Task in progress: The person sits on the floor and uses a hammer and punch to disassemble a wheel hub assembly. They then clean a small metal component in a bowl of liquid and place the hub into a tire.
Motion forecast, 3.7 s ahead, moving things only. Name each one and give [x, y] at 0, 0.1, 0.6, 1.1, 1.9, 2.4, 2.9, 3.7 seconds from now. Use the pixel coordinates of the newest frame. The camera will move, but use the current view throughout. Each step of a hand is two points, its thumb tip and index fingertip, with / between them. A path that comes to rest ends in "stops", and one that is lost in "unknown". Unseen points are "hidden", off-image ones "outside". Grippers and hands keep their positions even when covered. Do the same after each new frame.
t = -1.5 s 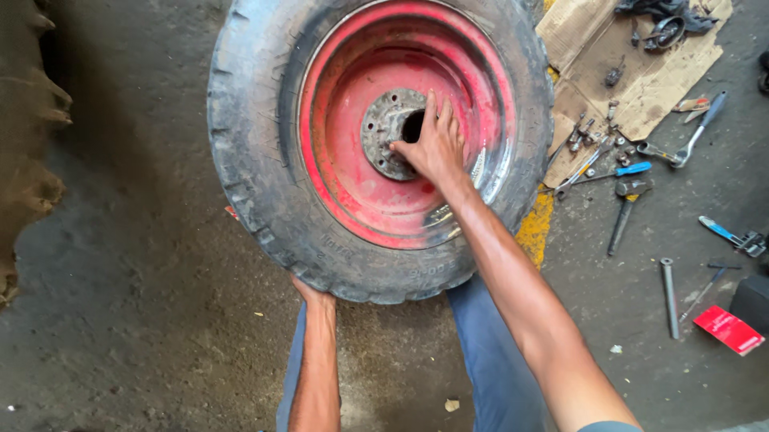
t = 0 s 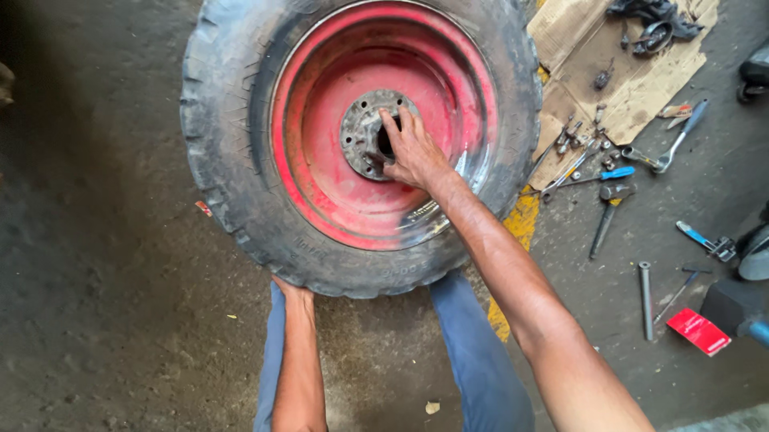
tire with red rim and metal hub: [364, 126] [365, 129] [403, 132] [481, 132] outside outside outside outside
left hand: [270, 254]/[288, 235] [274, 254]/[290, 235] [317, 283]/[329, 254] [390, 319]/[398, 293] [664, 130]/[551, 125] [618, 87]/[556, 83] outside/[572, 3] outside
right hand: [389, 172]/[383, 107] [391, 173]/[387, 109] [424, 179]/[442, 137] [509, 87]/[499, 76] outside outside outside outside

